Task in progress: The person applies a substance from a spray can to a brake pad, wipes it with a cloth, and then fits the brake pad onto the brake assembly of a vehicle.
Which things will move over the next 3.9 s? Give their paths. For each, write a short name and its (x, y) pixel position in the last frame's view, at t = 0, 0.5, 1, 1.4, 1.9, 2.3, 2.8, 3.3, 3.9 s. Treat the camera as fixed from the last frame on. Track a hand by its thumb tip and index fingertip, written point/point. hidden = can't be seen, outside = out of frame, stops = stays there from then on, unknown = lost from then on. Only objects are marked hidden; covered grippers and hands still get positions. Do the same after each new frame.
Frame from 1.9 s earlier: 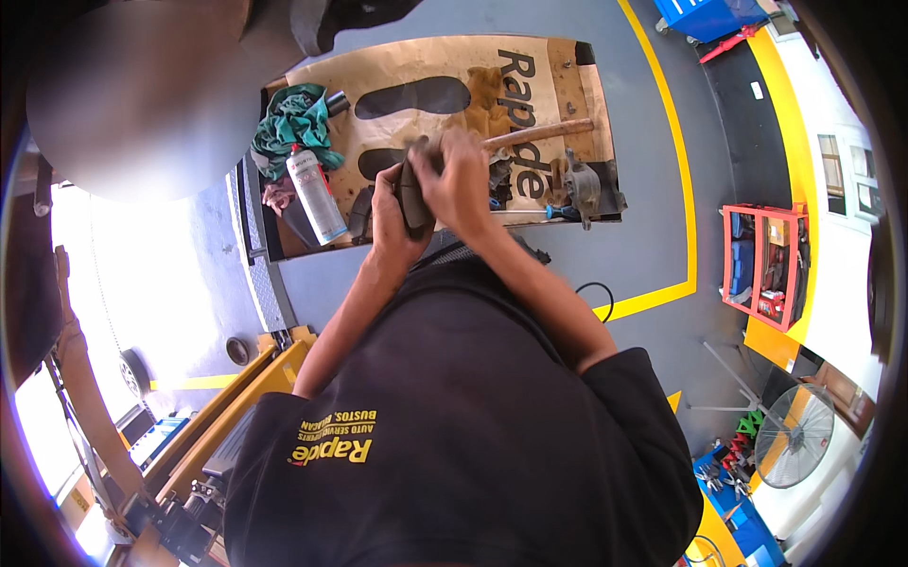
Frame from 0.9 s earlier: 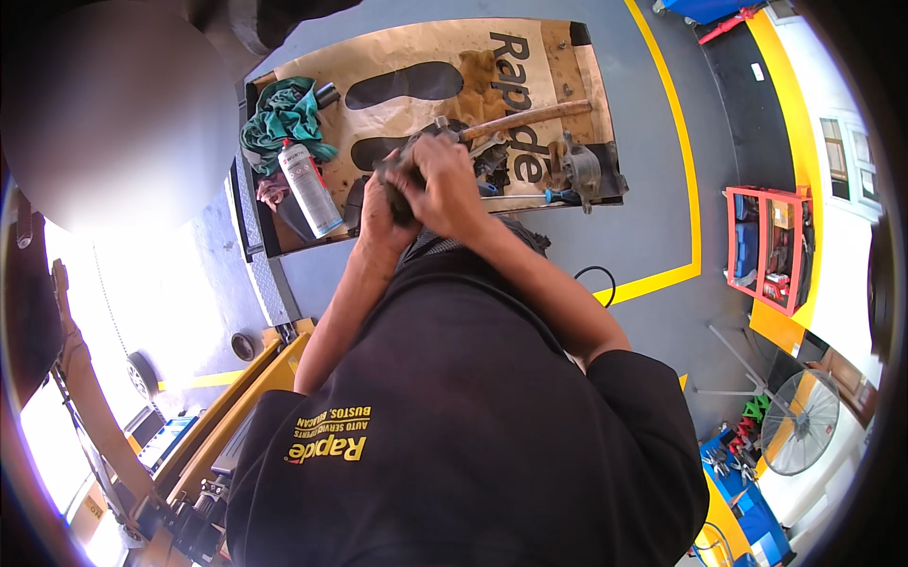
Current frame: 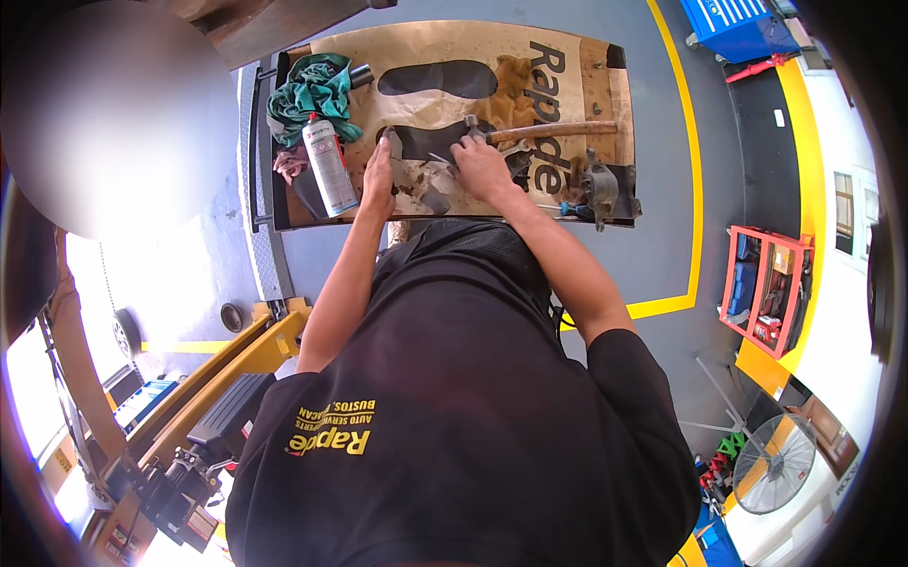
blue and black screwdriver: (475, 172) (460, 160) (461, 157) stops
right hand: (452, 165)/(453, 154) (429, 165)/(428, 153) (430, 168)/(426, 153) (441, 161)/(440, 152) (444, 164)/(443, 153) (432, 167)/(431, 158) (424, 164)/(433, 155) (433, 161)/(447, 155) (422, 164)/(436, 155)

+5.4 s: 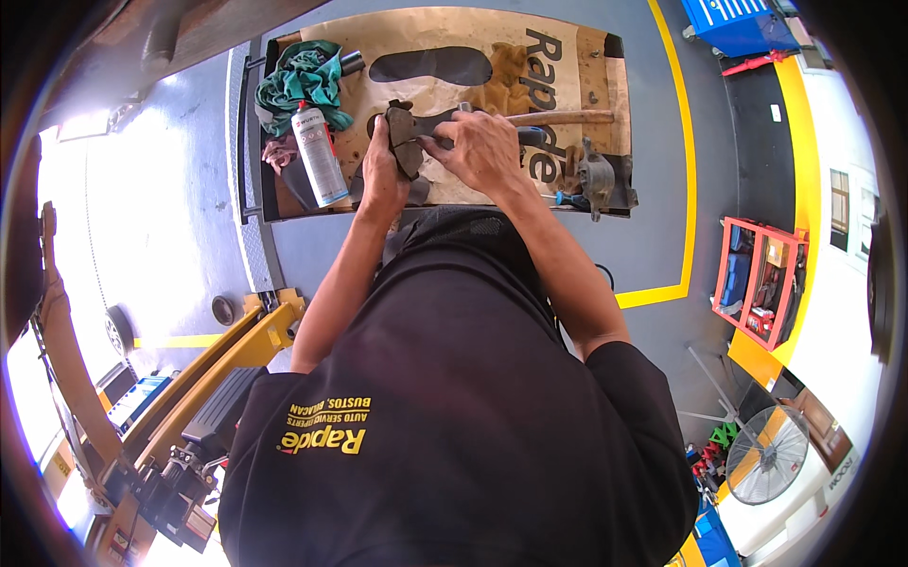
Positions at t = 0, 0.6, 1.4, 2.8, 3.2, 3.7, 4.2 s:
dark grooved brake pad: (404, 140) (405, 142) (404, 144) (364, 116) (394, 90) (412, 92) (410, 104)
red and white spray can: (319, 155) (319, 155) (319, 155) (494, 97) (462, 144) (464, 143) (455, 145)
blue and black screwdriver: (475, 136) (470, 143) (461, 144) (467, 177) hidden hidden hidden
left hand: (377, 120)/(406, 113) (387, 123)/(411, 119) (376, 126)/(400, 121) (327, 103)/(363, 88) (367, 67)/(402, 54) (385, 68)/(412, 66) (386, 79)/(412, 78)
right hand: (423, 145)/(443, 141) (413, 154)/(434, 154) (416, 150)/(435, 143) (514, 37)/(469, 39) (453, 102)/(434, 60) (438, 110)/(431, 77) (427, 114)/(426, 86)

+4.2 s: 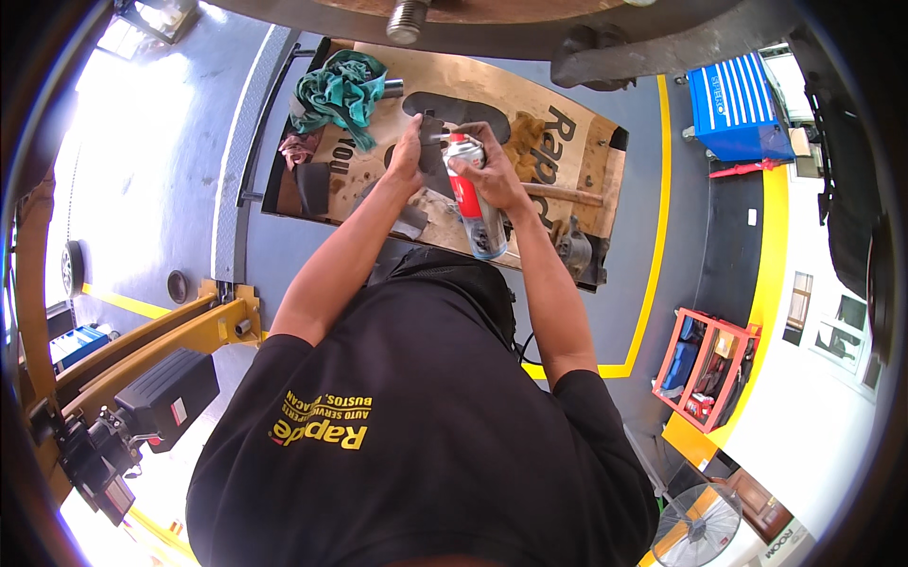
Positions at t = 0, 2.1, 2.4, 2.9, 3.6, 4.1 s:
dark grooved brake pad: (431, 145) (417, 153) (396, 135) (402, 133) (436, 173) (465, 168)
dark brake pad with metal backing: hidden hidden hidden hidden (475, 164) (530, 148)
red and white spray can: (475, 196) (477, 210) (453, 178) (475, 214) stops
left hand: (419, 114)/(441, 121) (406, 117)/(419, 128) (405, 113)/(408, 114) (409, 137)/(405, 127) (469, 176)/(465, 170) (490, 178)/(479, 160)
right hand: (451, 159)/(456, 134) (441, 194)/(450, 155) (424, 164)/(435, 134) (462, 141)/(473, 132) (481, 179)/(483, 164) (539, 169)/(546, 158)

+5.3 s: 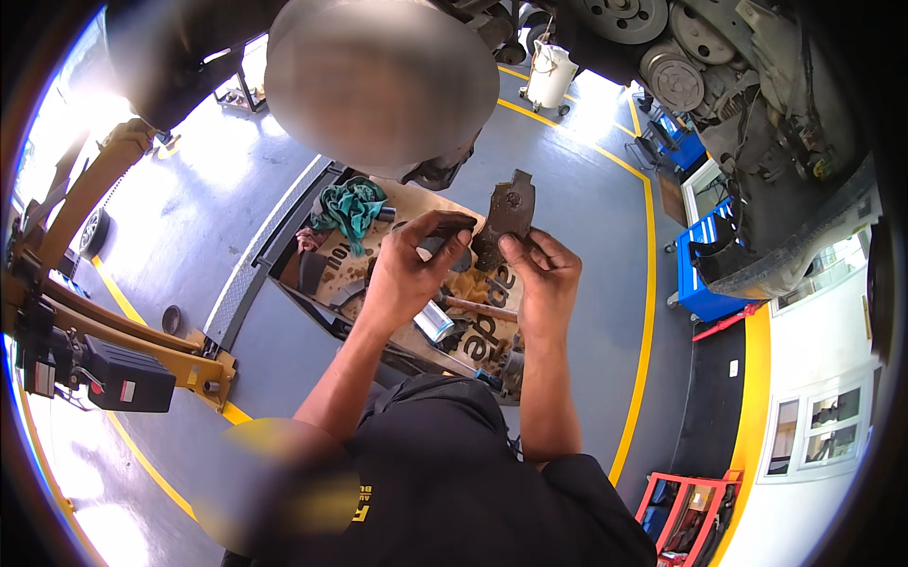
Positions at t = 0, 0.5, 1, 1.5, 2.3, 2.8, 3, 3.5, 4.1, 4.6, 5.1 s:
dark grooved brake pad: (448, 227) (400, 215) (354, 193) (366, 123) (389, 110) (388, 106) (389, 107) hidden hidden hidden hidden
dark brake pad with metal backing: (508, 217) (522, 187) (483, 139) (473, 115) (470, 97) (468, 94) (467, 94) (456, 147) (463, 137) (464, 103) (469, 91)
left hand: (467, 235)/(461, 226) (435, 232)/(431, 220) (401, 206)/(392, 193) (422, 146)/(387, 106) (460, 132)/(410, 93) (472, 136)/(413, 92) (473, 138)/(414, 90) (462, 100)/(424, 71) (462, 92)/(432, 74) (437, 103)/(398, 88) (433, 88)/(402, 83)
right hand: (505, 241)/(510, 230) (502, 220)/(517, 204) (468, 167)/(495, 152) (460, 163)/(488, 141) (465, 160)/(479, 134) (457, 158)/(474, 131) (460, 156)/(471, 132) (448, 156)/(473, 154) (453, 147)/(489, 144) (449, 142)/(477, 117) (445, 102)/(472, 100)

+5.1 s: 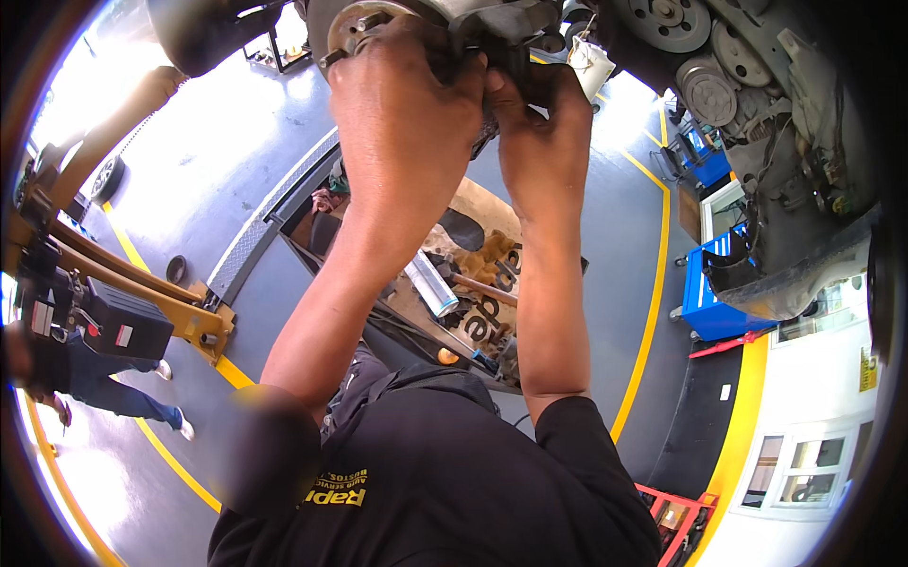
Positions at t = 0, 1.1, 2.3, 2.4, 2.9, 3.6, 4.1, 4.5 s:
dark grooved brake pad: hidden (353, 215) (376, 266) stops
red and white spray can: (428, 281) (428, 281) (565, 245) (572, 237) (536, 251) (529, 265) (538, 277) (513, 323)
green cloth: (338, 183) (338, 183) (338, 183) (338, 183) (338, 183) (338, 183) (338, 183) (355, 166)
left hand: (478, 59)/(448, 50) (356, 214)/(355, 210) (362, 270)/(355, 248) (366, 268)/(353, 249) (378, 271)/(358, 266) (381, 273)/(360, 255) (366, 263)/(349, 245) (357, 193)/(362, 162)
right hand: (486, 75)/(512, 78) (431, 248)/(446, 223) (548, 220)/(605, 150) (558, 203)/(616, 132) (512, 218)/(548, 156) (509, 228)/(544, 178) (516, 246)/(546, 195) (486, 305)/(511, 258)

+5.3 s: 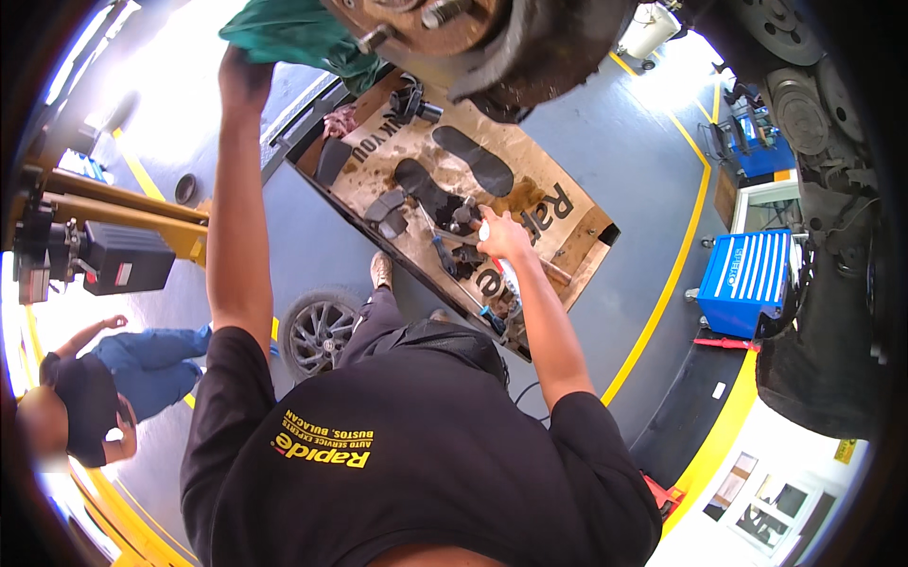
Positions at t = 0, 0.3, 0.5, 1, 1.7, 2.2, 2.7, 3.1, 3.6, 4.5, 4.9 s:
red and white spray can: (504, 262) (520, 262) (549, 254) (557, 280) (610, 304) (572, 284) (623, 318) (666, 344) (673, 337) (649, 337) (611, 318)
green cloth: (298, 34) (251, 225) (311, 336) (396, 464) hidden hidden outside outside outside (375, 563) outside
left hand: (241, 43)/(252, 25) (192, 190)/(203, 146) (252, 260)/(259, 223) (317, 295)/(319, 262) unknown
right hand: (480, 248)/(483, 204) (505, 241)/(509, 220) (517, 246)/(521, 228) (551, 250)/(566, 216) (600, 264)/(683, 200) (561, 223)/(627, 147) (587, 268)/(691, 164) (646, 285)/(759, 170) (646, 297)/(734, 193) (608, 300)/(693, 199) (577, 265)/(642, 166)

